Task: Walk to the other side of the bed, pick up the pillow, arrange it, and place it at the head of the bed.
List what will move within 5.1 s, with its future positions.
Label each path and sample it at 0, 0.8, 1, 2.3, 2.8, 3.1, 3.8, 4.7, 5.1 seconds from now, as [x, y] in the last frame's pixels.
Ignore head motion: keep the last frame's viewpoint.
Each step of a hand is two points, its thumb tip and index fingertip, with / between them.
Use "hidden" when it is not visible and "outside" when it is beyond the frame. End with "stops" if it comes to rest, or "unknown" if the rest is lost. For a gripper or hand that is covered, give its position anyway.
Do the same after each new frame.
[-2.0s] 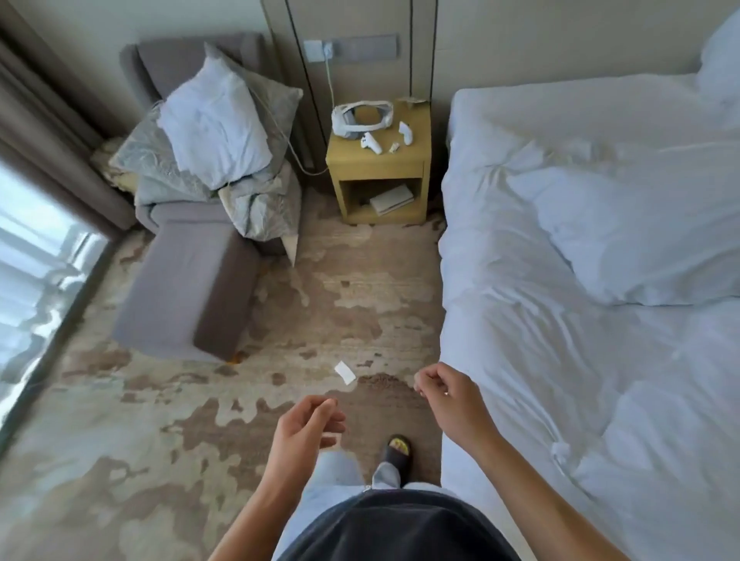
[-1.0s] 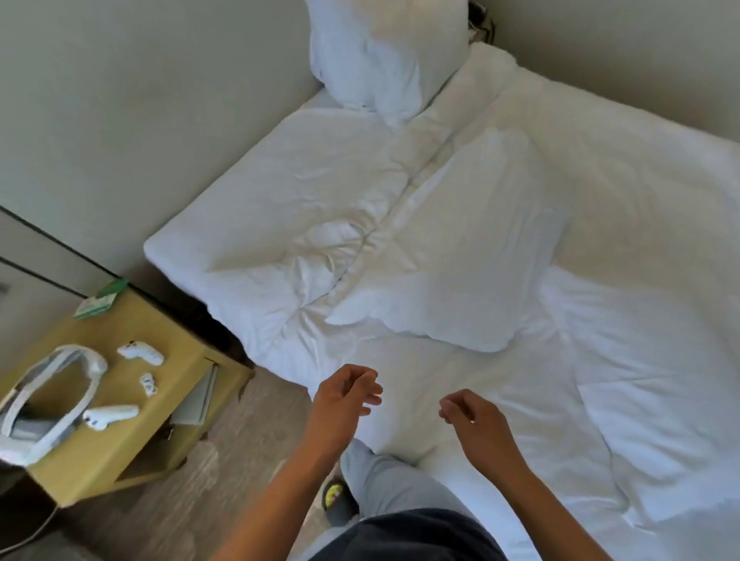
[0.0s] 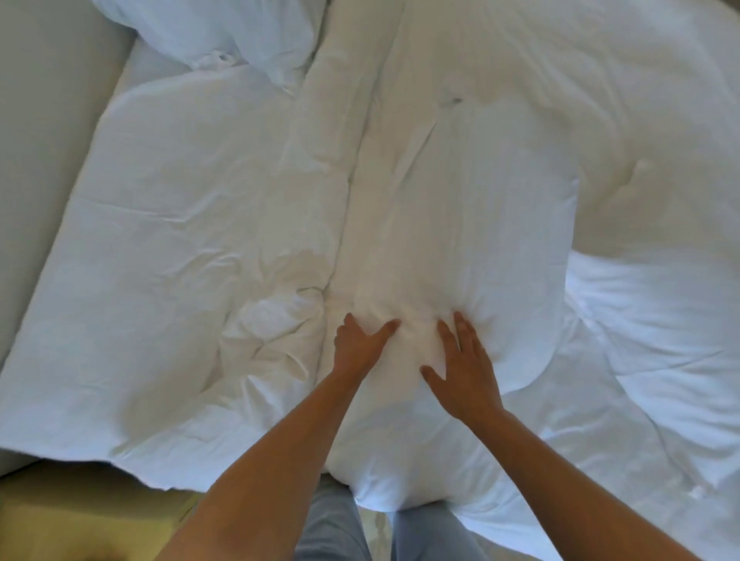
large white pillow: [462, 252] [475, 264] [456, 323] [411, 390] [332, 438] [348, 421] [350, 398] [313, 402] [302, 383]
left hand: [398, 319]/[356, 321] [431, 337]/[414, 370] [449, 395]/[416, 429] [326, 547]/outside [328, 514]/[317, 499] [319, 490]/[333, 489] [280, 442]/[295, 455] [187, 462]/[211, 469] [165, 414]/[165, 427]
right hand: [422, 365]/[445, 320] [434, 387]/[470, 344] [484, 396]/[502, 374] [629, 219]/[591, 226] [390, 440]/[384, 441] [472, 380]/[471, 381] [583, 268]/[576, 267] [398, 316]/[390, 325] [344, 315]/[351, 299]

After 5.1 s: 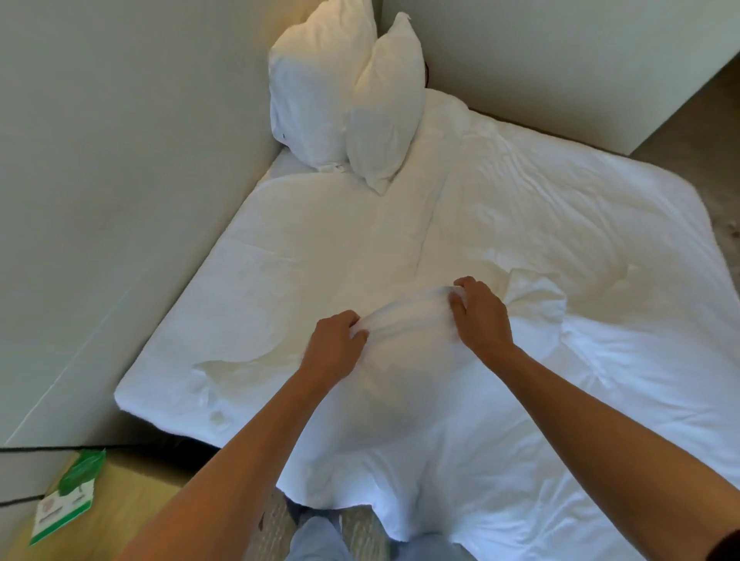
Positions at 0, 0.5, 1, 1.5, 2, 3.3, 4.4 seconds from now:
large white pillow: [393, 370] [384, 361] [403, 338] [413, 323] [391, 296] [253, 231] [203, 201]
left hand: [360, 330]/[357, 338] [341, 305]/[338, 320] [342, 274]/[337, 291] [328, 269]/[324, 289] [283, 216]/[284, 243] [159, 194]/[169, 217] [104, 162]/[108, 176]
right hand: [459, 294]/[460, 289] [457, 284]/[468, 293] [468, 262]/[468, 263] [473, 238]/[472, 241] [453, 171]/[450, 183] [288, 99]/[295, 113] [220, 86]/[226, 94]

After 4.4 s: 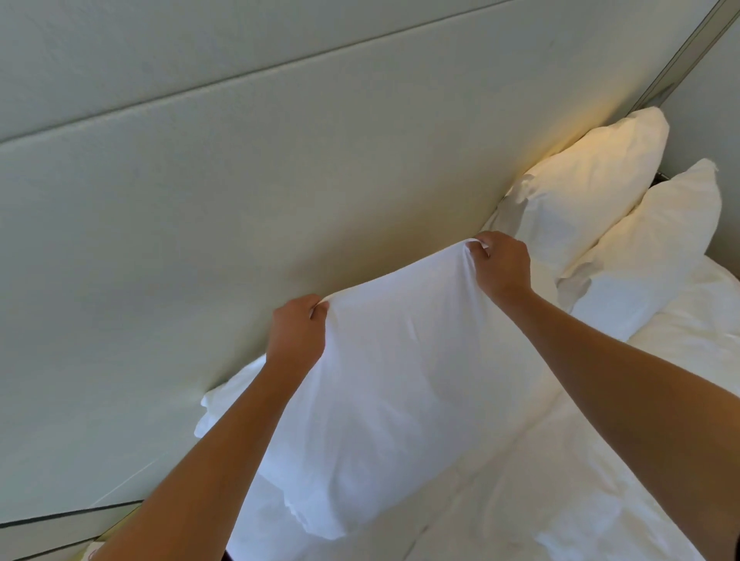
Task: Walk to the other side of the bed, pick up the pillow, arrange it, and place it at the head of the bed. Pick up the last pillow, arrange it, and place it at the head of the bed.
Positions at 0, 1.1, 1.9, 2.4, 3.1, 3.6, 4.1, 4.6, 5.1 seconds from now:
large white pillow: [393, 382] [390, 438] hidden hidden hidden hidden hidden hidden hidden
left hand: [317, 303]/[313, 327] [321, 413]/[303, 371] outside outside outside outside outside outside outside
right hand: [477, 240]/[476, 244] [379, 414]/[394, 371] outside outside outside outside outside outside outside

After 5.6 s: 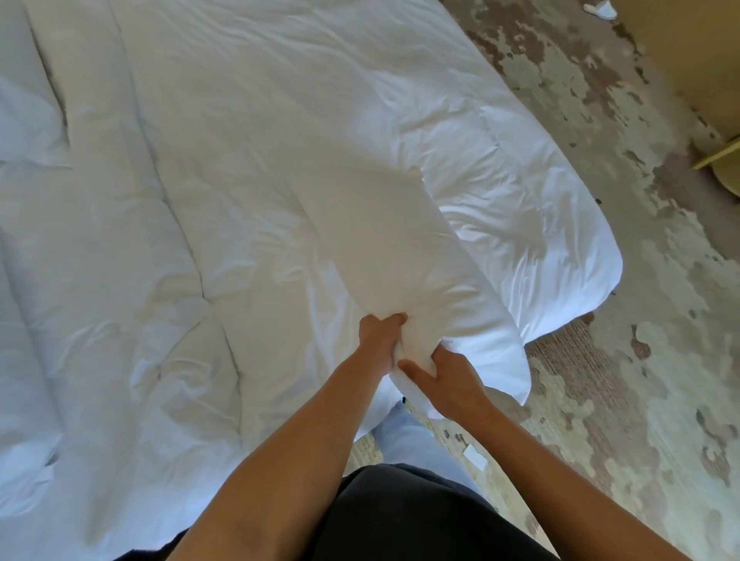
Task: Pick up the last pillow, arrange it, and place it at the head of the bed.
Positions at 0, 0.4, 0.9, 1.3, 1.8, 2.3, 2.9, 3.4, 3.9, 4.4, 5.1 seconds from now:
smaller white pillow: [416, 283] [376, 275] [366, 309] [362, 307] [353, 302] [349, 301] [189, 266] [163, 369] [158, 367] [159, 362] [141, 365]
left hand: [406, 317]/[391, 321] [344, 341]/[323, 319] [328, 377]/[302, 353] [325, 341]/[302, 343] [291, 320]/[297, 337] [266, 316]/[284, 332] outside outside outside outside/[14, 458] outside
right hand: [400, 359]/[421, 363] [394, 310]/[400, 304] [357, 315]/[347, 277] [372, 264]/[374, 247] [381, 207]/[385, 211] [365, 195]/[378, 198] [198, 112]/[219, 128] [141, 264]/[161, 265] [170, 263]/[176, 257] [166, 239]/[173, 243] [153, 236]/[157, 235]

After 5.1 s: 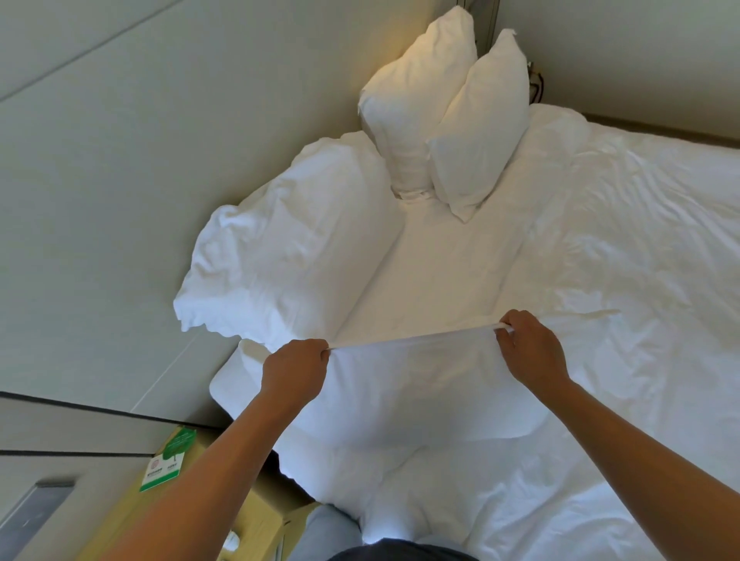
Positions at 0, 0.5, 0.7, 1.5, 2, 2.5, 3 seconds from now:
smaller white pillow: [410, 387] [417, 377] [400, 365] [373, 303] [362, 285] [354, 283] [367, 276]
left hand: [320, 344]/[318, 364] [321, 343]/[323, 362] [299, 328]/[301, 349] [312, 311]/[315, 330] [300, 276]/[305, 289] [298, 270]/[305, 281] [304, 285]/[292, 273]
right hand: [504, 331]/[507, 332] [500, 308]/[502, 318] [481, 281]/[483, 291] [429, 207]/[431, 211] [395, 198]/[399, 205] [383, 229]/[392, 205] [359, 299]/[384, 278]

